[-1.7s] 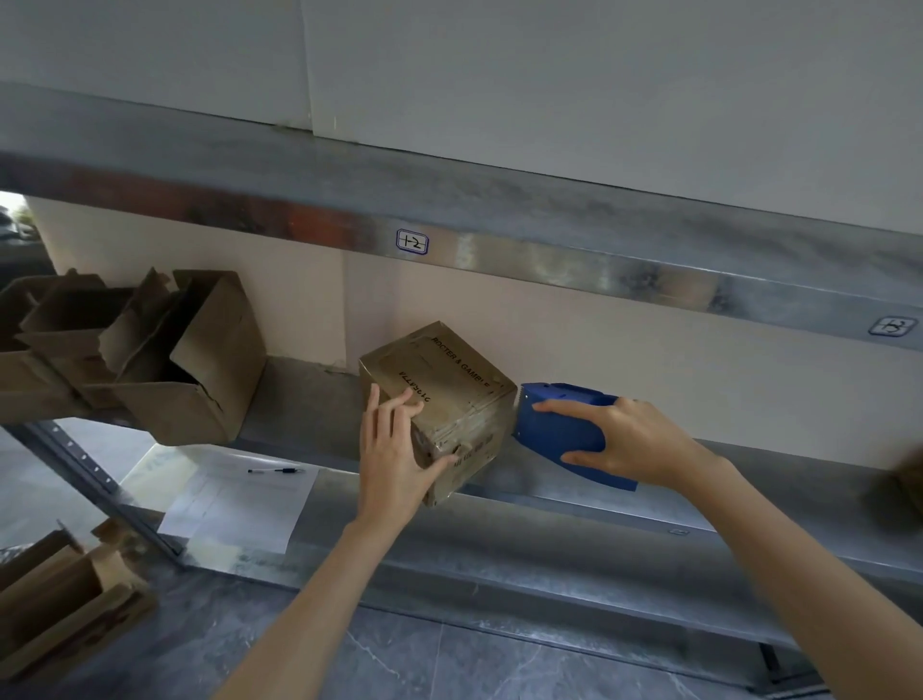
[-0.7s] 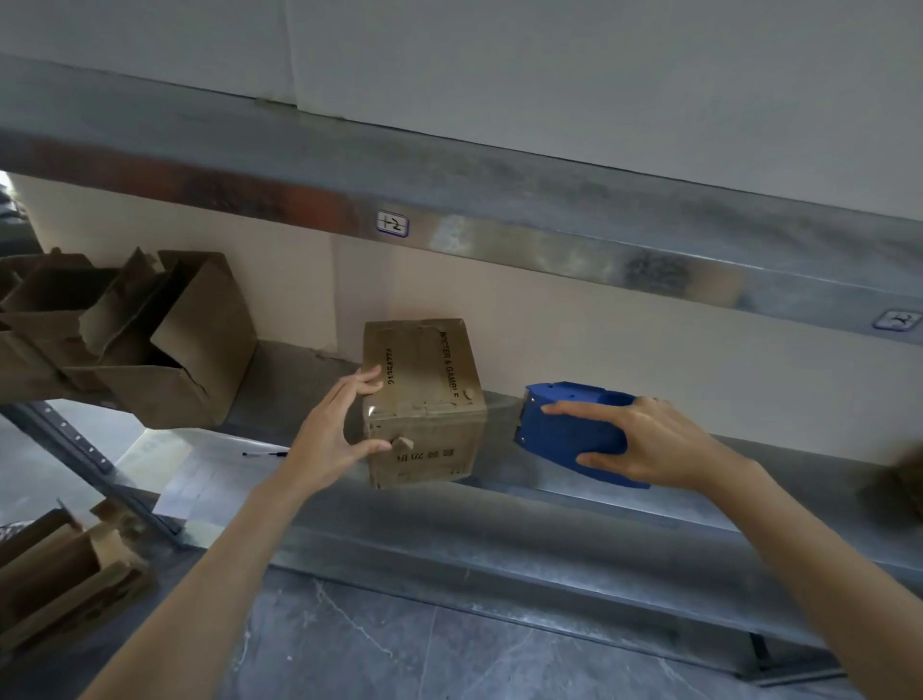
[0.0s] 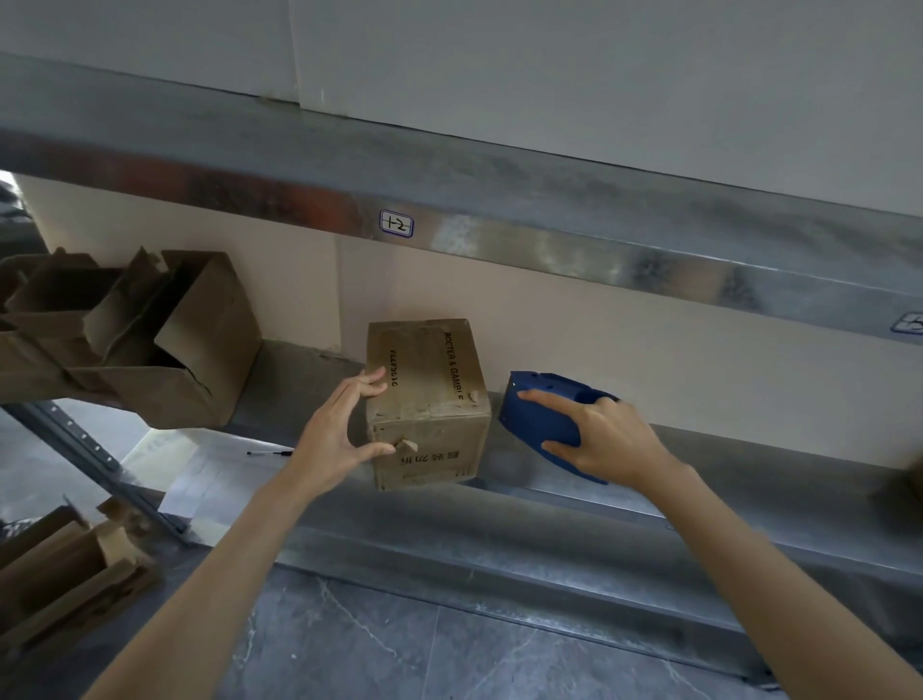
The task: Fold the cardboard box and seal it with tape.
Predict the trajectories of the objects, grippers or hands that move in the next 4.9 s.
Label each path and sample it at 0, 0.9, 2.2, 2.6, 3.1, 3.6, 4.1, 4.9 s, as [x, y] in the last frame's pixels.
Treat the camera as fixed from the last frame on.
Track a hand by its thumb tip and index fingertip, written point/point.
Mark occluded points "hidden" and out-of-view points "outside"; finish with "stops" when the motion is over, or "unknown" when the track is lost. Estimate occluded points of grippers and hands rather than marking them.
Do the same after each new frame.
left hand: [397, 452]/[388, 390] [401, 448]/[389, 384] [407, 430]/[394, 372] [408, 412]/[396, 372] [390, 402]/[395, 371] [384, 402]/[395, 375] [365, 414]/[394, 379] [398, 401]/[394, 378]
right hand: [545, 433]/[524, 380] [526, 437]/[528, 389] [462, 422]/[462, 372] [450, 406]/[458, 372] [462, 392]/[458, 376] [476, 387]/[462, 374] [504, 401]/[466, 379] [453, 394]/[458, 380]

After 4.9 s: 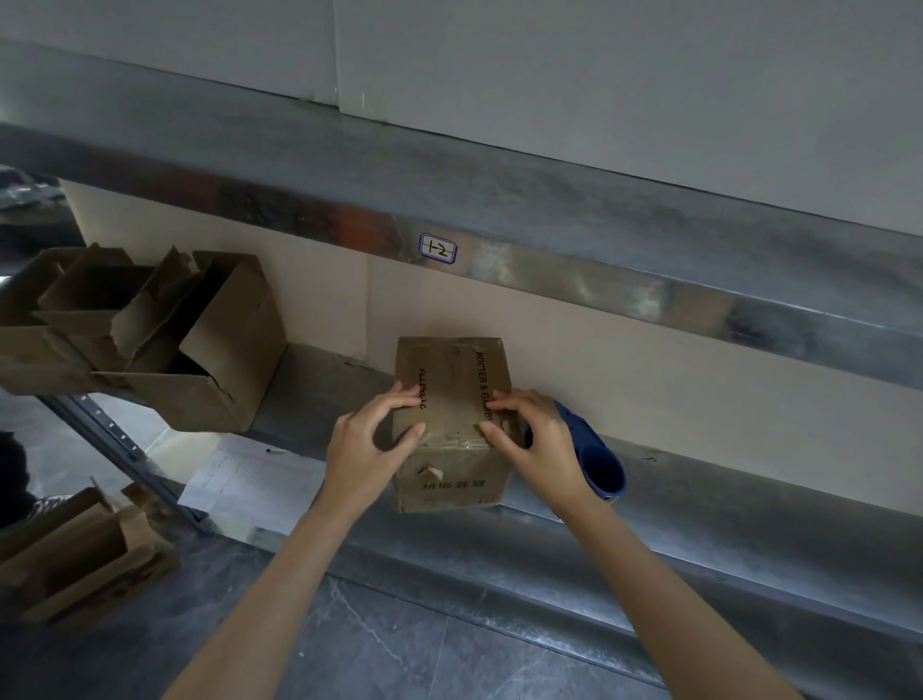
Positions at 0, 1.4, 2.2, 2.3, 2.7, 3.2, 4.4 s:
printed brown cardboard box: [453, 423] [454, 426] [441, 423] [439, 426] [440, 417] [427, 412] [422, 409]
left hand: [424, 427]/[421, 402] [437, 451]/[422, 400] [386, 419]/[366, 398] [409, 418]/[367, 390] [404, 423]/[365, 371] [410, 387]/[380, 335] [416, 390]/[411, 351]
right hand: [483, 423]/[489, 406] [490, 452]/[490, 406] [452, 467]/[443, 424] [449, 469]/[438, 413] [495, 426]/[492, 382] [471, 401]/[479, 403] [441, 394]/[445, 362]

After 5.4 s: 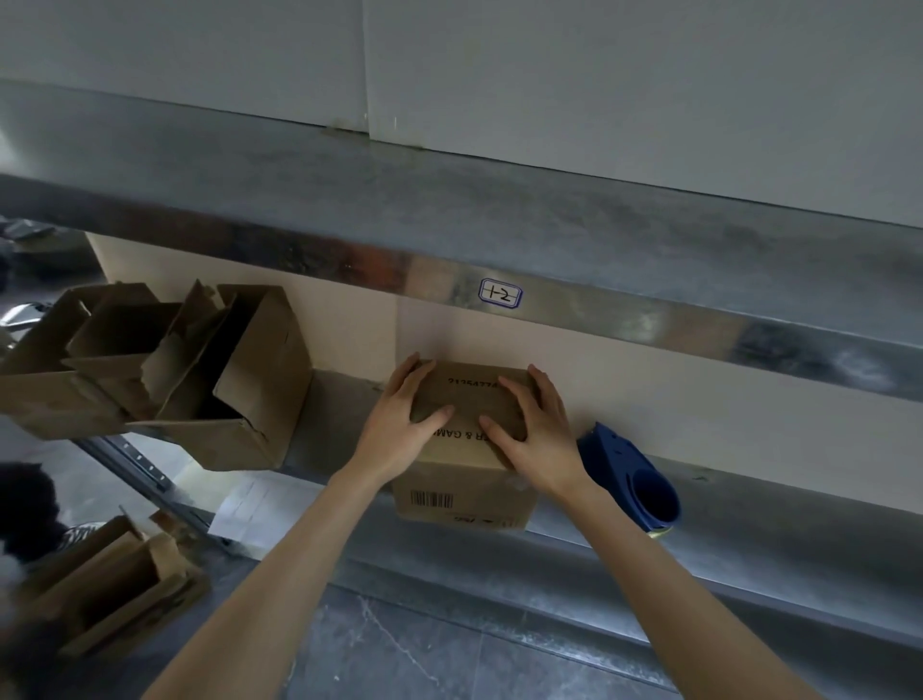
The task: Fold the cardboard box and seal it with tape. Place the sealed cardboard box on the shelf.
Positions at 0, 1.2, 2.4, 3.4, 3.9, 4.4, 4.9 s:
printed brown cardboard box: [466, 443] [458, 462] outside outside outside outside outside
left hand: [451, 405]/[434, 362] [440, 459]/[421, 376] outside outside outside outside outside
right hand: [481, 416]/[499, 377] [483, 478]/[531, 415] outside outside outside outside outside

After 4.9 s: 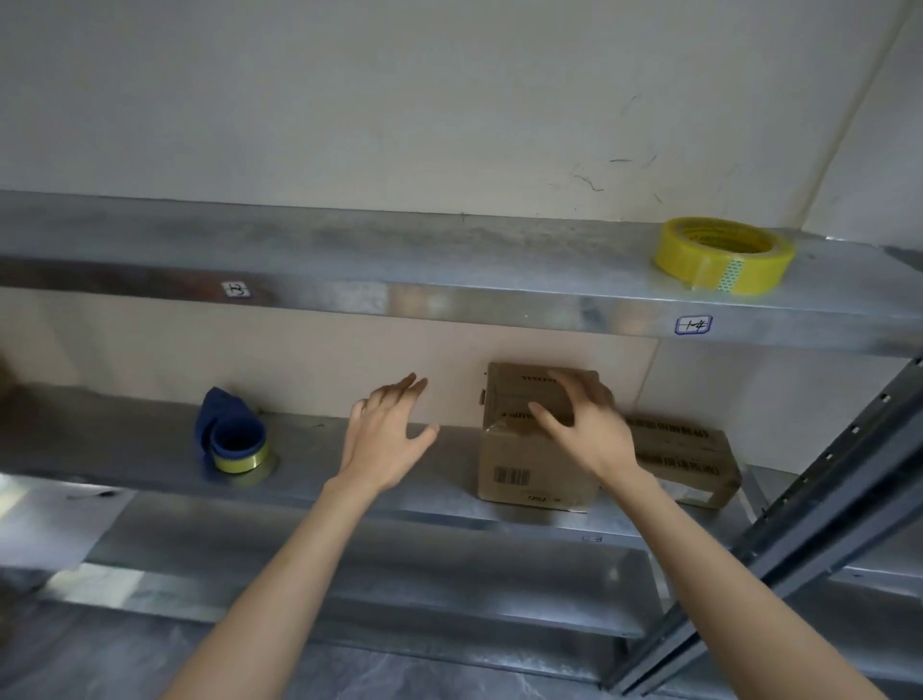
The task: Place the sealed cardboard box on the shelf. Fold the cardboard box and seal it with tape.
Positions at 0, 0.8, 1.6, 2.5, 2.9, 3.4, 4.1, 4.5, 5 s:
printed brown cardboard box: [538, 439] [507, 429] stops
narrow cardboard box with white label: outside outside outside outside outside outside [35, 403] [90, 404] [72, 395]
left hand: [436, 418]/[422, 374] [75, 418]/[54, 379] outside outside outside outside outside outside outside
right hand: [535, 401]/[551, 372] [168, 388]/[196, 344] outside outside outside outside [3, 382]/[21, 366] [64, 390]/[83, 370] [64, 374]/[75, 350]

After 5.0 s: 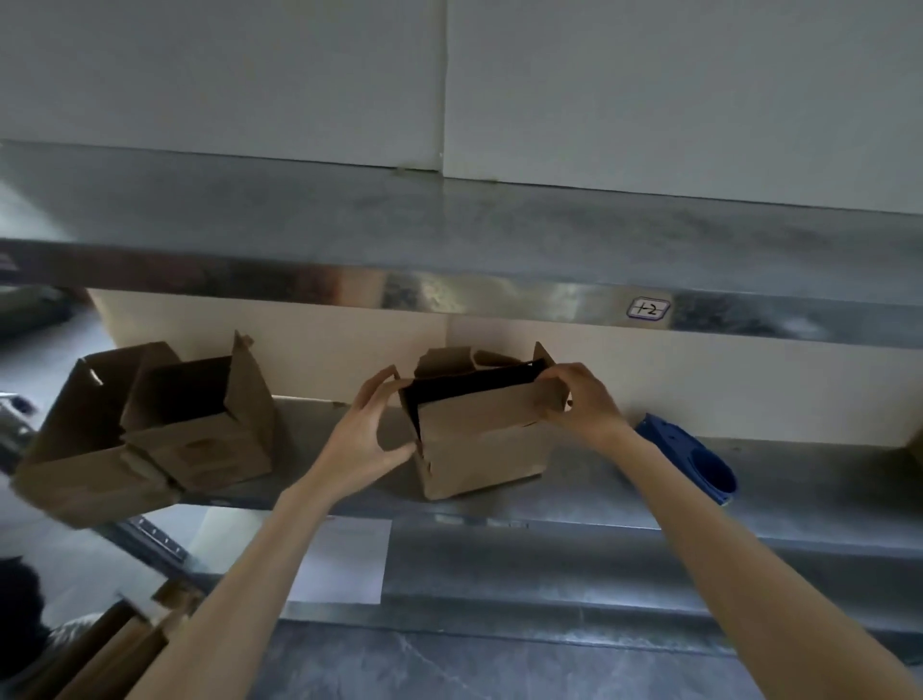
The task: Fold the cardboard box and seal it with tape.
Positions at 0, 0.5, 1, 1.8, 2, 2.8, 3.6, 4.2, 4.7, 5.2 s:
narrow cardboard box with white label: [480, 426] [479, 433] [474, 449] [499, 456] [499, 456] [512, 452] [525, 449] [502, 451] stops
left hand: [418, 445]/[414, 383] [404, 423]/[406, 394] [419, 483]/[414, 466] [498, 494]/[493, 460] [508, 492]/[516, 446] [509, 461]/[517, 432] [482, 417]/[495, 382] [463, 440]/[453, 430] [469, 444]/[457, 435] [447, 398]/[431, 373]
right hand: [540, 410]/[537, 380] [538, 422]/[533, 389] [537, 428]/[540, 376] [531, 493]/[524, 478] [535, 490]/[531, 487] [578, 482]/[576, 476] [597, 485]/[599, 474] [592, 456]/[584, 411] [584, 440]/[575, 419] [574, 428]/[570, 408]

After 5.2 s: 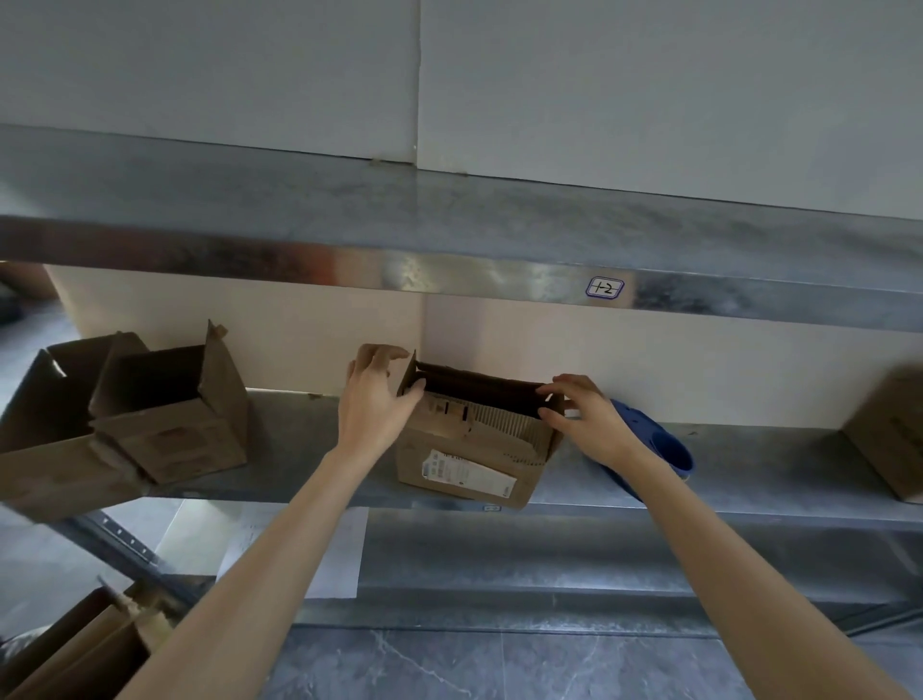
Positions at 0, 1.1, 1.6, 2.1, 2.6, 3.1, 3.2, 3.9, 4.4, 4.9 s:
blue tape dispenser: [649, 445] [649, 445] [649, 445] [649, 445] [649, 445] [649, 445] [649, 445] [651, 446] [633, 450] [627, 448]
narrow cardboard box with white label: [477, 437] [480, 430] [475, 436] [473, 433] [476, 437] [494, 439] [499, 438] [512, 439] stops
left hand: [422, 382]/[407, 358] [424, 408]/[419, 382] [430, 415]/[428, 406] [426, 419]/[412, 385] [431, 420]/[431, 366] [473, 427]/[456, 411] [488, 427]/[469, 408] [488, 430]/[477, 404] stops
right hand: [543, 410]/[539, 392] [528, 411]/[537, 373] [522, 401]/[512, 387] [510, 432]/[517, 397] [522, 433]/[534, 373] [520, 412]/[535, 409] [516, 415]/[532, 405] [603, 403]/[606, 385] [621, 456]/[636, 407] [623, 461]/[634, 399]

